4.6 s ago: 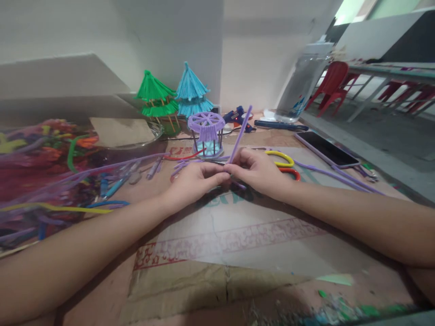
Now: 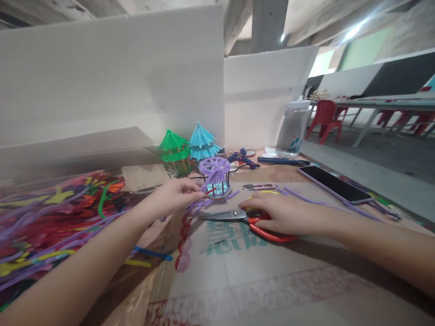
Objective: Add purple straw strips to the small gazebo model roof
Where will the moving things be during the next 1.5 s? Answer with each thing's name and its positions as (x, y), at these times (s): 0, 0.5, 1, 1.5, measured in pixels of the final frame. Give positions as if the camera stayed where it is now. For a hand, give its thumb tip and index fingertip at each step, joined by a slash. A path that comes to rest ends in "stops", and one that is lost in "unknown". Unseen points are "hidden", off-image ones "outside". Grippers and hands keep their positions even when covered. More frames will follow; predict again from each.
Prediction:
purple pipe cleaner strip: (209, 179) (237, 191) stops
left hand: (206, 195)/(202, 203) (224, 213)/(226, 213) (225, 211)/(223, 211) (225, 208)/(224, 211)
right hand: (255, 223)/(240, 212) (281, 183)/(274, 180) (293, 199)/(299, 203) (254, 200)/(244, 193)

